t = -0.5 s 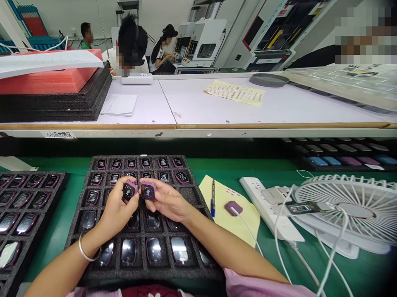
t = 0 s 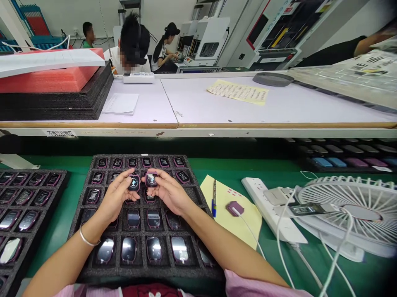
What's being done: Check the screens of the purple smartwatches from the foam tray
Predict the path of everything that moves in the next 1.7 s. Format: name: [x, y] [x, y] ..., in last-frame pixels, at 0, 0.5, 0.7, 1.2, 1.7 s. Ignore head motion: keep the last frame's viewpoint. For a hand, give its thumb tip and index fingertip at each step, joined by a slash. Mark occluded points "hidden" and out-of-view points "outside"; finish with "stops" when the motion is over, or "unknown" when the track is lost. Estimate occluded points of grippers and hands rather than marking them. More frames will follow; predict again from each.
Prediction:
left hand: [133, 176]/[134, 170] [137, 180]/[136, 174] [138, 185]/[135, 176] [139, 186]/[135, 177] [143, 191]/[138, 173]
right hand: [154, 177]/[148, 171] [150, 184]/[147, 174] stops

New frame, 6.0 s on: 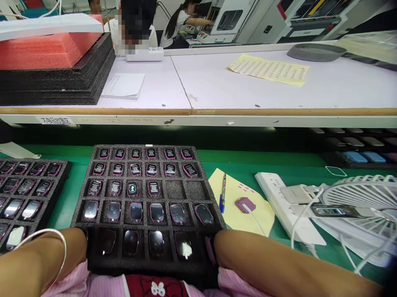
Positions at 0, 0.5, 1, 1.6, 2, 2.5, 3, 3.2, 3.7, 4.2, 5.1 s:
purple smartwatch: hidden hidden [87, 172] [133, 161] [136, 164] [137, 166] [137, 166] [137, 166] [134, 167] [134, 167] [130, 213]
purple smartwatch: hidden hidden [332, 186] [151, 157] [154, 159] [155, 162] [155, 161] [155, 162] [153, 162] [152, 163] [180, 217]

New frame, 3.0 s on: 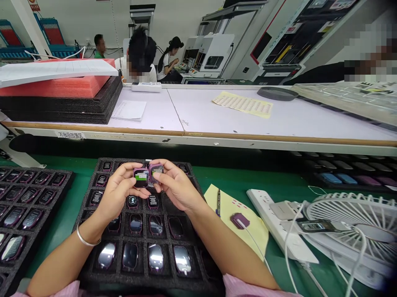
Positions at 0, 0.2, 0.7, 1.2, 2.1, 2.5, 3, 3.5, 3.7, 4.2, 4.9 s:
purple smartwatch: [141, 176] [141, 176] [139, 176] [139, 176] [141, 206] [144, 245] [139, 183] [133, 180] [130, 186] [133, 187] [135, 176]
purple smartwatch: [157, 172] [157, 173] [155, 173] [154, 174] [178, 214] [202, 255] [171, 181] [170, 180] [172, 180] [173, 178] [167, 171]

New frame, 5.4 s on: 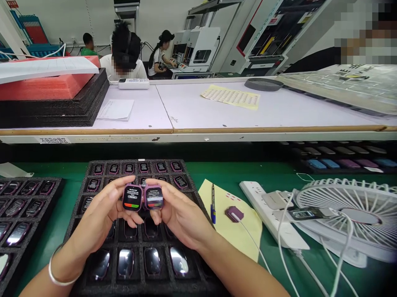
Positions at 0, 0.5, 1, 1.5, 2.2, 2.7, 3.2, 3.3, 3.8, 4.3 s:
purple smartwatch: [133, 197] [129, 183] [132, 187] [131, 189] [139, 190] stops
purple smartwatch: [154, 197] [157, 181] [152, 184] [152, 185] [157, 185] stops
left hand: [118, 186]/[133, 178] [119, 178]/[128, 167] [139, 196]/[132, 174] [138, 195]/[132, 178] [140, 191]/[139, 178] [138, 193]/[139, 176] [131, 183]/[139, 177] [129, 182]/[140, 177] [127, 182]/[139, 177] [123, 179]/[137, 172]
right hand: [163, 185]/[147, 182] [166, 177]/[155, 167] [153, 194]/[148, 169] [152, 193]/[147, 170] [151, 187]/[151, 174] [153, 192]/[150, 175] [152, 188]/[151, 174] [152, 188]/[151, 175] [154, 192]/[151, 175] [162, 176]/[152, 171]

